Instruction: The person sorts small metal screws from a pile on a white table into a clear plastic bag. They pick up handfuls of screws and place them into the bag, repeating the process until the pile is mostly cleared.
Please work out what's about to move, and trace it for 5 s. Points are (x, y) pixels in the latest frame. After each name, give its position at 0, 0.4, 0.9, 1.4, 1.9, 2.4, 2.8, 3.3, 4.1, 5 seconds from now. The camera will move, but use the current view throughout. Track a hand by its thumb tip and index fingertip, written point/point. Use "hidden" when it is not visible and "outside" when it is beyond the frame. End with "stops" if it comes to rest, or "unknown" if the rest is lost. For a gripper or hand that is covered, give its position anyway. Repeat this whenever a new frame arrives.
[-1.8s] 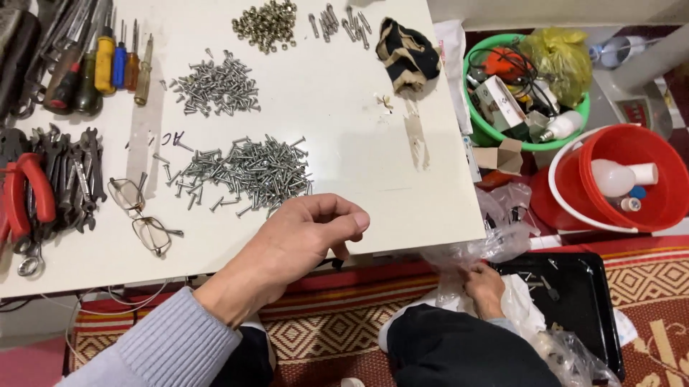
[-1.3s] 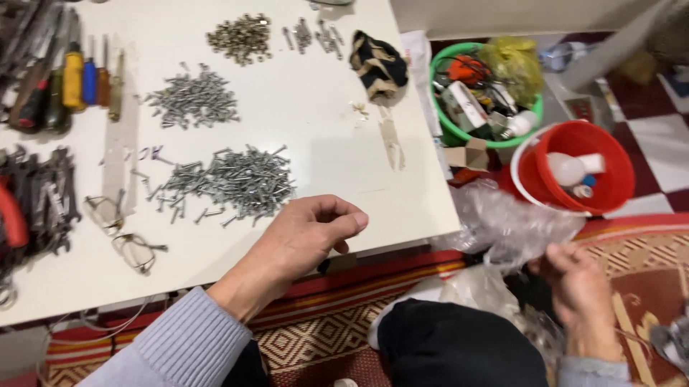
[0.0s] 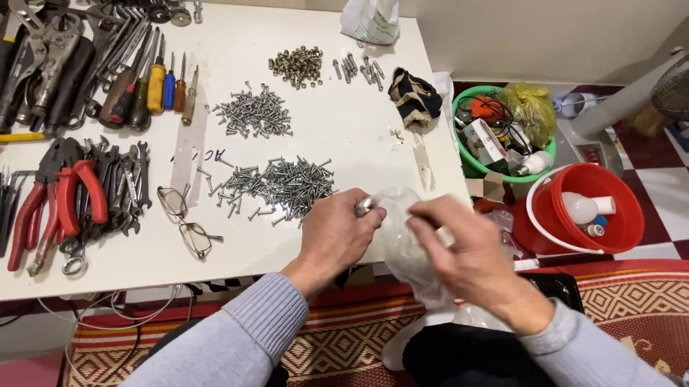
clear plastic bag: (407, 245) (393, 224) (401, 211) (411, 204) (408, 193) (401, 196) (406, 199) (399, 218) (388, 194) (386, 203)
bunch of silver bolts: (360, 70) (360, 70) (360, 70) (360, 70) (360, 70) (360, 70) (360, 70) (360, 70) (360, 70) (346, 62)
small shiny metal cylinder: (365, 204) hidden hidden hidden hidden hidden (367, 216) (379, 222) (371, 214) hidden
left hand: (383, 215)/(375, 212) (376, 244)/(362, 226) (375, 225)/(366, 215) (383, 221)/(374, 222) (386, 217)/(374, 177) (376, 216)/(379, 196) (379, 221)/(379, 196) (382, 229)/(385, 203) (373, 220)/(378, 204) (385, 232)/(390, 218)
right hand: (405, 225)/(400, 216) (415, 241)/(396, 215) (412, 200)/(406, 168) (433, 176)/(422, 165) (431, 161)/(425, 148) (432, 162)/(428, 144) (439, 159)/(450, 137) (370, 172)/(372, 144) (347, 71)/(364, 50) (334, 62)/(347, 55)

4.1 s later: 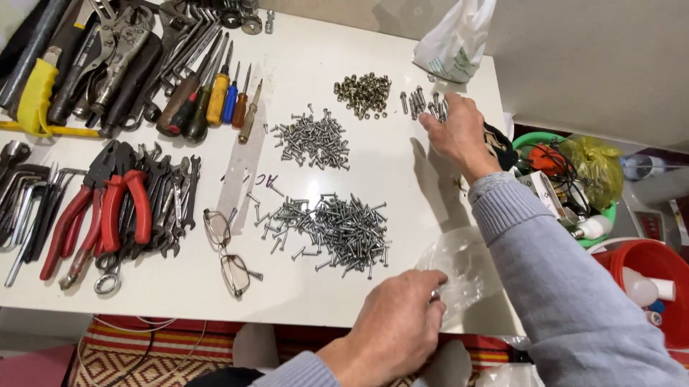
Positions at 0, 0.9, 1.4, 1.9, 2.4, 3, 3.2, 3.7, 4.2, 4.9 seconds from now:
clear plastic bag: (461, 274) (448, 274) (447, 273) (447, 273) (446, 272) (447, 274) (450, 275) (452, 277) (453, 279) (459, 285)
bunch of silver bolts: (425, 104) (414, 97) (413, 99) hidden hidden (419, 120) (419, 120) (419, 120) (423, 109) (418, 110)
right hand: (422, 113)/(442, 93) (402, 96)/(417, 89) (409, 100)/(417, 96) (413, 103)/(417, 95) (413, 101)/(416, 96) (445, 87)/(437, 85) (445, 89)/(437, 86) (434, 97)/(428, 93) (405, 103)/(422, 96) (410, 112)/(425, 97)

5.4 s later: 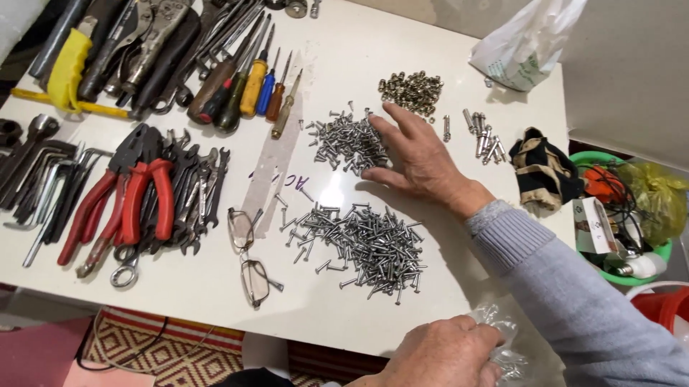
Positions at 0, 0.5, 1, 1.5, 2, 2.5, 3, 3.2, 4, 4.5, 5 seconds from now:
clear plastic bag: (506, 339) (514, 354) (514, 366) (515, 380) outside (508, 361) (510, 361) (510, 361) (508, 367) (526, 383) (530, 322)
left hand: (498, 366)/(506, 336) (491, 378)/(498, 359) outside/(484, 378) outside/(464, 384) outside outside/(508, 369) outside/(497, 370) outside/(497, 371) outside/(501, 367) (454, 343)/(493, 340) (458, 287)/(475, 266)
right hand: (365, 177)/(372, 116) (354, 204)/(346, 183) (307, 249)/(301, 218) (286, 260)/(281, 220) (341, 224)/(339, 177) (381, 179)/(382, 138) (349, 176)/(350, 172) (346, 186)/(346, 175) (350, 195)/(348, 183) (484, 335)/(443, 239) (536, 278)/(512, 258)

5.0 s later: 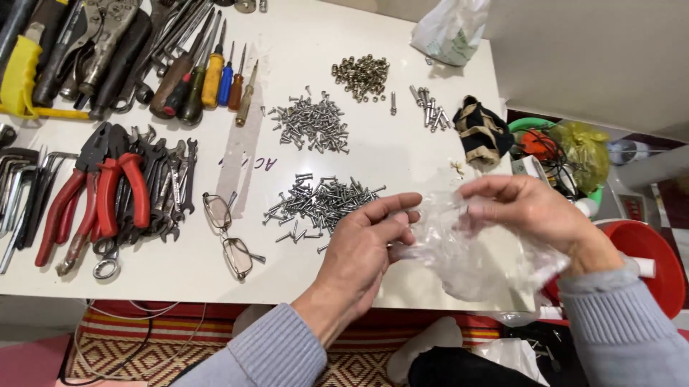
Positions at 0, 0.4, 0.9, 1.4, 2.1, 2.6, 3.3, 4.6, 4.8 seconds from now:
clear plastic bag: (474, 247) (471, 224) (444, 207) (431, 184) (411, 182) (411, 182) (411, 182) (411, 185) (418, 192)
handful of short screws: hidden hidden hidden hidden hidden (325, 120) (325, 118) (369, 120) (396, 150)
small shiny metal cylinder: hidden (406, 226) hidden hidden hidden hidden hidden (357, 184) (353, 182)
left hand: (407, 219)/(420, 201) (434, 233)/(427, 231) (399, 181)/(385, 156) (403, 181)/(395, 173) (392, 185)/(387, 177) (373, 187)/(373, 185) (371, 188)/(365, 188) (351, 186)/(344, 190) (351, 175)/(344, 184)
right hand: (473, 210)/(454, 199) (465, 184)/(468, 168) (459, 183)/(447, 160) (428, 154)/(419, 105) (334, 158)/(314, 98) (324, 150)/(311, 110) (320, 133)/(311, 116) (360, 126)/(356, 114) (397, 164)/(386, 156)

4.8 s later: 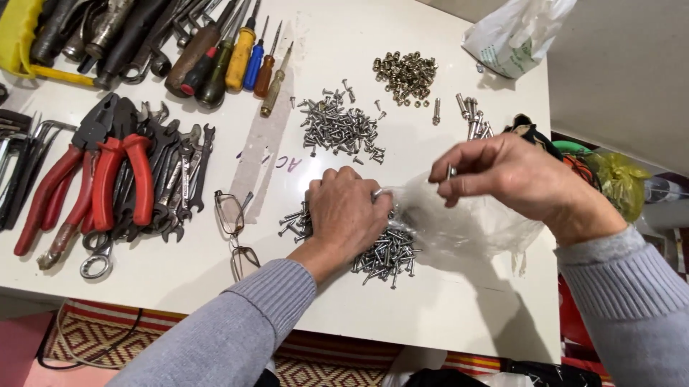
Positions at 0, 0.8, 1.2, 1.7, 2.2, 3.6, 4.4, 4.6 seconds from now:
clear plastic bag: (463, 224) (446, 217) (444, 204) stops
handful of short screws: (448, 174) (434, 192) stops
small shiny metal cylinder: (381, 195) (377, 197) (390, 200) (387, 210) (387, 210) hidden hidden hidden
left hand: (386, 191)/(373, 198) (391, 200)/(375, 202) (398, 217)/(374, 198) (315, 162)/(308, 132) (333, 167)/(322, 150) (360, 196)/(356, 197) (357, 200)/(355, 195) (350, 193)/(348, 183)
right hand: (447, 192)/(435, 180) (443, 176)/(434, 166) (395, 156)/(381, 143) (354, 157)/(370, 141) (367, 154)/(364, 148) (392, 150)/(392, 134) (331, 149)/(354, 106) (336, 146)/(347, 113)

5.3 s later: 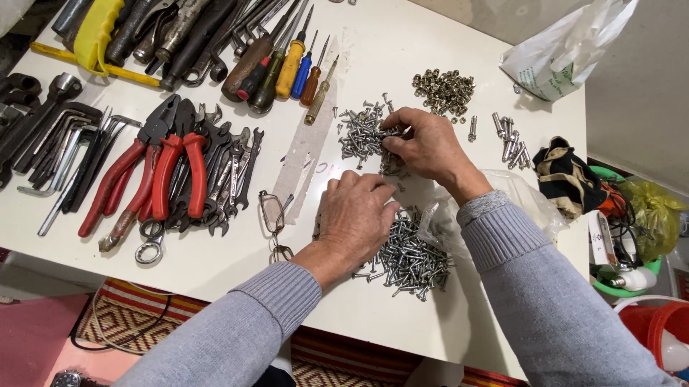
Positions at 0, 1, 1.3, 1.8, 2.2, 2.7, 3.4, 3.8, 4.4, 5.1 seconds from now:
clear plastic bag: (495, 210) (495, 210) (495, 210) (511, 228) (485, 225) stops
pile of short silver screws: (366, 134) (366, 134) (366, 134) (366, 134) (366, 134) (366, 134) (366, 134) (367, 138) (350, 135) (362, 137)
handful of short screws: (394, 133) (466, 144) (490, 203) (484, 211) (481, 211) (478, 210) hidden hidden hidden hidden
left hand: (395, 202)/(392, 189) (403, 195)/(401, 185) (466, 206)/(434, 198) (468, 248)/(454, 207) (449, 253)/(445, 240) (421, 227)/(407, 218) (418, 227)/(404, 213) (416, 223)/(395, 201) (408, 227)/(389, 211) (397, 210)/(375, 192)
right hand: (389, 140)/(384, 125) (470, 142)/(463, 126) (491, 211)/(482, 191) (498, 210)/(480, 195) (428, 178)/(423, 161) (437, 141)/(428, 124) (413, 140)/(401, 123) (365, 102)/(382, 95) (328, 143)/(330, 117) (335, 167)/(359, 114)

